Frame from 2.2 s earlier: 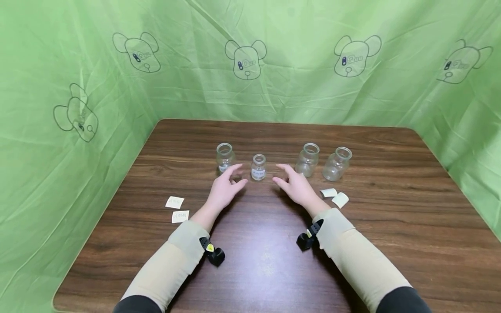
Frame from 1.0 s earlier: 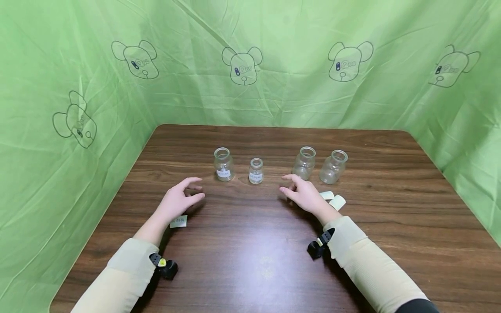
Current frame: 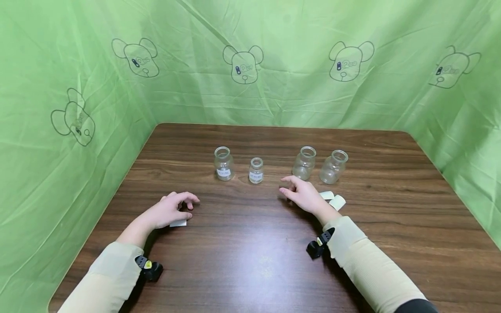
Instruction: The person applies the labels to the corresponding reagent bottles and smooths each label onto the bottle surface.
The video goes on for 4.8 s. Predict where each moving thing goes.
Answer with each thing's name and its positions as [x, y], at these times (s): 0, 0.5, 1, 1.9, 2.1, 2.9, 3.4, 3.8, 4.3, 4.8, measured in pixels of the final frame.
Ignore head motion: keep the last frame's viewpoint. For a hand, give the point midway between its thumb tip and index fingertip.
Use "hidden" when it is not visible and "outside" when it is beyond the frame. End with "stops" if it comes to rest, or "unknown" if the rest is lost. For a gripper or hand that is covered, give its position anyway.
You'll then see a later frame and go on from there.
white handwritten label: [179, 223] [181, 218] [188, 210] [225, 193] [234, 192] [261, 190] [268, 190] [270, 185] [273, 187] [274, 189]
left hand: [192, 211] [188, 212] [191, 212] [218, 190] [228, 189] [254, 187] [261, 186] [263, 184] [272, 188] [273, 188]
right hand: [280, 186] [280, 186] [279, 186] [279, 186] [278, 186] [267, 191] [272, 193] [273, 191] stops

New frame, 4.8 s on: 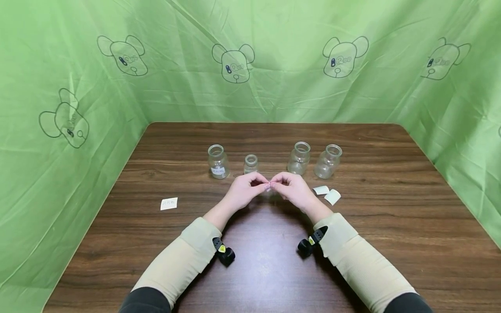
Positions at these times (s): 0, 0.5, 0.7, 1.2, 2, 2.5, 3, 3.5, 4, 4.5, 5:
white handwritten label: [269, 187] [272, 189] [271, 189] [268, 183] [268, 178] [268, 178] [274, 178] [283, 180] [286, 177] [292, 172] [295, 171]
pale label backing paper: hidden hidden hidden [277, 184] [313, 183] [330, 189] [336, 192] hidden hidden hidden hidden
left hand: [268, 185] [270, 187] [269, 186] [259, 183] [257, 180] [258, 179] [264, 179] [273, 179] [278, 175] [286, 173] [290, 173]
right hand: [270, 185] [272, 187] [273, 187] [283, 186] [320, 188] [342, 193] [347, 189] [299, 178] [293, 176] [299, 172] [303, 171]

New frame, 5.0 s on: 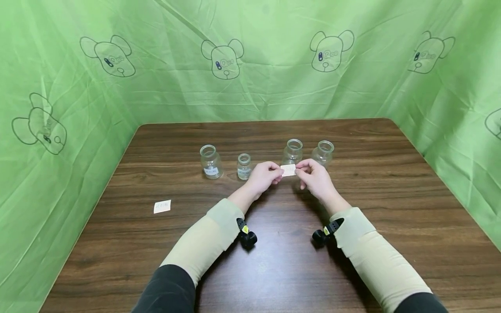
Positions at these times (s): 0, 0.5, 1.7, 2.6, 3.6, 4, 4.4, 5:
left hand: [283, 173] [286, 170] [285, 165] [283, 156] [279, 162] [280, 162] [280, 162] [276, 163]
right hand: [296, 170] [299, 169] [300, 165] [294, 159] [293, 164] [293, 165] [294, 164] [299, 162]

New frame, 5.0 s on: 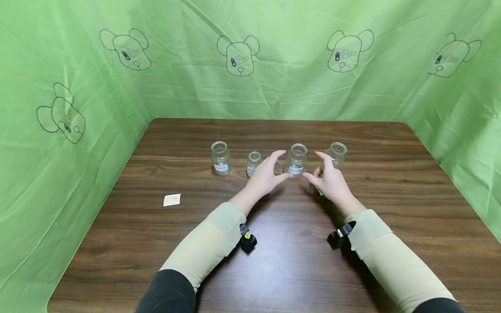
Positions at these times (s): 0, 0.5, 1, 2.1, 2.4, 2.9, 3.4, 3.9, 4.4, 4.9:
white handwritten label: [171, 200] [171, 200] [171, 200] [171, 200] [171, 200] [170, 200] [172, 199] [189, 185] [207, 178] [225, 176]
left hand: [287, 163] [271, 157] [246, 160] [193, 180] [183, 188] [172, 195] [169, 201] [187, 186] [205, 178] [223, 177]
right hand: [311, 163] [317, 163] [318, 168] [326, 179] [329, 180] [332, 181] [332, 182] [331, 181] [323, 180] [313, 180]

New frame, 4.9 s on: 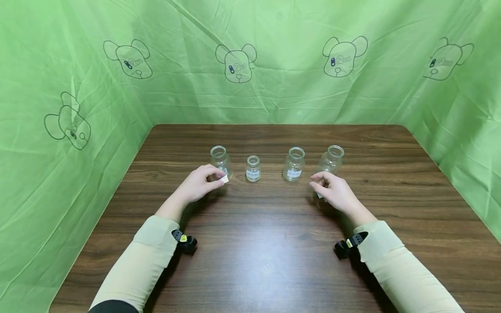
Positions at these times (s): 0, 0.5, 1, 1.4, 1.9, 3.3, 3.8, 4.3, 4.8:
white handwritten label: [224, 179] [239, 178] [261, 181] [278, 181] [282, 180] [288, 179] stops
pale label backing paper: hidden hidden hidden hidden hidden hidden [307, 185] [336, 195] [337, 202]
left hand: [222, 180] [237, 179] [261, 182] [276, 182] [280, 180] [285, 179] [278, 178] stops
right hand: [311, 182] [298, 181] [281, 183] [278, 184] [284, 182] [291, 182] [316, 188] [343, 195] [354, 202]

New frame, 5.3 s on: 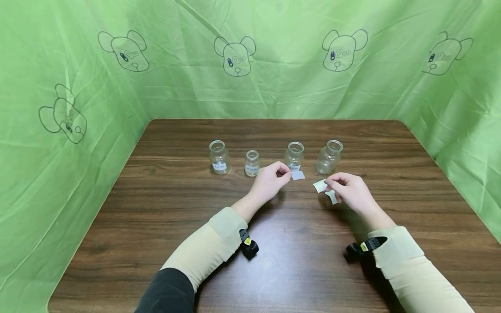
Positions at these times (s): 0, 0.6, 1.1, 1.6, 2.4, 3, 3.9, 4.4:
white handwritten label: [297, 175] [311, 174] [319, 170] [324, 171] [332, 169] stops
left hand: [290, 174] [308, 176] [311, 173] [318, 173] [324, 168] stops
right hand: [326, 183] [313, 174] [323, 173] [329, 174] [339, 171] [339, 170] [339, 168] [341, 164]

